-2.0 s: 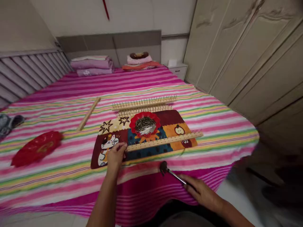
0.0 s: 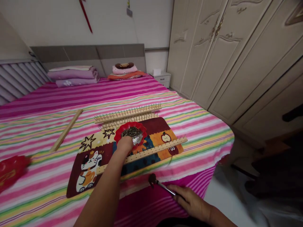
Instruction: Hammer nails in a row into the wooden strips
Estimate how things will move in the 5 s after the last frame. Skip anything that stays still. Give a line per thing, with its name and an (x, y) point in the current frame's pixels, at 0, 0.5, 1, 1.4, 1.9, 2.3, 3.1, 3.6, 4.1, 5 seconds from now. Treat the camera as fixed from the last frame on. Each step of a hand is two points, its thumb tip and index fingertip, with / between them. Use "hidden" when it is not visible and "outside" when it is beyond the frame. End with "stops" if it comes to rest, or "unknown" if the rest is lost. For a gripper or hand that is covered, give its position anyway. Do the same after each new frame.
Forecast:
claw hammer: (168, 190) (168, 191) (167, 192) (159, 190) (119, 172) (152, 191) (167, 190) (165, 191) (164, 192) (122, 175)
small metal nail: hidden (105, 154) (104, 166) (107, 165) (106, 167) hidden hidden hidden hidden hidden
small metal nail: hidden hidden hidden hidden hidden hidden hidden (100, 157) (98, 167) (102, 168)
left hand: (131, 146)/(132, 146) (106, 153)/(104, 154) (105, 163)/(103, 164) (106, 165)/(107, 165) (106, 166)/(107, 167) (103, 167)/(103, 164) (121, 140)/(123, 142) (100, 158)/(101, 153) (100, 164)/(99, 163) (102, 167)/(103, 169)
right hand: (174, 197)/(165, 191) (174, 197)/(164, 189) (173, 197)/(164, 189) (163, 194)/(156, 183) (119, 174)/(112, 167) (160, 197)/(149, 188) (174, 196)/(163, 191) (173, 199)/(163, 191) (171, 198)/(162, 190) (121, 177)/(116, 167)

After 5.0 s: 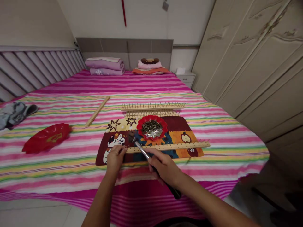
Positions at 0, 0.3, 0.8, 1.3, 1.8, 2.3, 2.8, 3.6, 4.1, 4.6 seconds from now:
claw hammer: (148, 158) (139, 155) (176, 185) (180, 184) (180, 183) (179, 184) (177, 185) (178, 185) (167, 180) (136, 156)
small metal nail: hidden hidden hidden hidden (154, 127) (132, 132) (119, 148) (121, 148) stops
left hand: (125, 148)/(126, 150) (126, 148)/(126, 150) (123, 146)/(123, 142) (153, 133)/(155, 134) (153, 128)/(154, 130) (133, 133)/(130, 129) (119, 149)/(117, 146) (123, 145)/(120, 145) (122, 147)/(122, 147) (122, 148)/(123, 149)
right hand: (148, 159)/(142, 150) (139, 157)/(133, 149) (185, 194)/(173, 184) (188, 192)/(178, 185) (188, 191)/(178, 183) (187, 192)/(177, 183) (185, 192)/(176, 184) (186, 193)/(176, 184) (174, 188)/(165, 178) (137, 158)/(129, 149)

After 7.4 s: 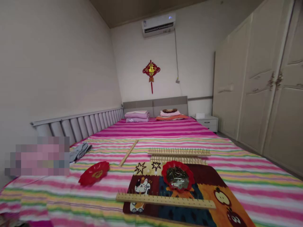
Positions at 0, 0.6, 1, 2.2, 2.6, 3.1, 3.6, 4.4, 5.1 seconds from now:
small metal nail: hidden hidden hidden hidden hidden hidden (188, 176) (216, 197) (211, 198)

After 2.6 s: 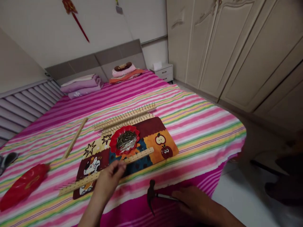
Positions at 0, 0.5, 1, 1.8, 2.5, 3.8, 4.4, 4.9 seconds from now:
claw hammer: (167, 197) (169, 191) (171, 191) (170, 190) (170, 191) (174, 165) (176, 184) (177, 185)
small metal nail: hidden hidden (130, 142) (150, 150) (149, 150) (151, 151) hidden hidden
left hand: (127, 164)/(128, 168) (134, 142)/(133, 143) (133, 140)/(130, 143) (151, 149)/(148, 150) (150, 150)/(149, 150) (150, 151)/(151, 151) (130, 145)/(130, 146) (129, 142)/(127, 142)
right hand: (181, 204)/(171, 200) (182, 198)/(172, 194) (182, 198)/(174, 194) (183, 200)/(172, 193) (182, 201)/(172, 192) (178, 170)/(169, 160) (182, 190)/(173, 181) (182, 191)/(174, 181)

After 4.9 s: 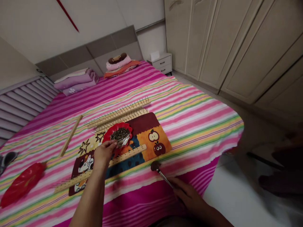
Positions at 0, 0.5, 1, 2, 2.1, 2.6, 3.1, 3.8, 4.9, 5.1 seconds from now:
claw hammer: (168, 182) (167, 181) (167, 182) (162, 182) (162, 183) (163, 182) (163, 182) (164, 183) (162, 183) (158, 177)
small metal nail: (116, 143) (136, 150) (137, 150) hidden hidden hidden hidden hidden hidden hidden
small metal nail: hidden hidden hidden hidden hidden hidden (115, 140) (123, 151) (133, 151) (133, 152)
left hand: (119, 140)/(117, 141) (137, 148)/(136, 149) (137, 150)/(137, 150) (128, 151)/(129, 149) (122, 147)/(123, 145) (122, 142)/(122, 144) (120, 139)/(116, 141) (123, 150)/(121, 150) (132, 152)/(133, 152) (132, 153)/(133, 153)
right hand: (173, 188)/(165, 178) (174, 189)/(165, 179) (173, 190)/(164, 178) (169, 190)/(159, 177) (170, 193)/(159, 180) (170, 191)/(159, 178) (171, 192)/(160, 179) (171, 192)/(160, 180) (171, 194)/(159, 181) (162, 184)/(155, 171)

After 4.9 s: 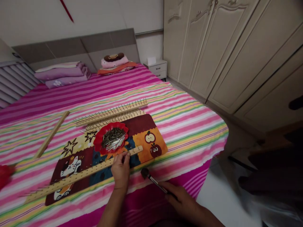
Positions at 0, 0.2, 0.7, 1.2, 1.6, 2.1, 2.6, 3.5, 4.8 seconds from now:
claw hammer: (159, 185) (156, 179) (139, 170) (156, 187) (156, 186) (155, 187) (156, 189) (154, 190) (153, 190)
small metal nail: hidden hidden hidden hidden hidden (106, 147) (121, 154) (123, 154) hidden
left hand: (128, 154)/(128, 154) (128, 154)/(129, 154) (128, 156)/(131, 156) (115, 152)/(117, 151) (111, 147)/(113, 148) (109, 150)/(108, 148) (121, 155)/(121, 155) (123, 156)/(125, 156) (111, 147)/(113, 147)
right hand: (168, 196)/(156, 184) (161, 186)/(153, 173) (145, 176)/(137, 164) (164, 196)/(153, 184) (164, 196)/(152, 184) (162, 198)/(151, 186) (162, 198)/(151, 187) stops

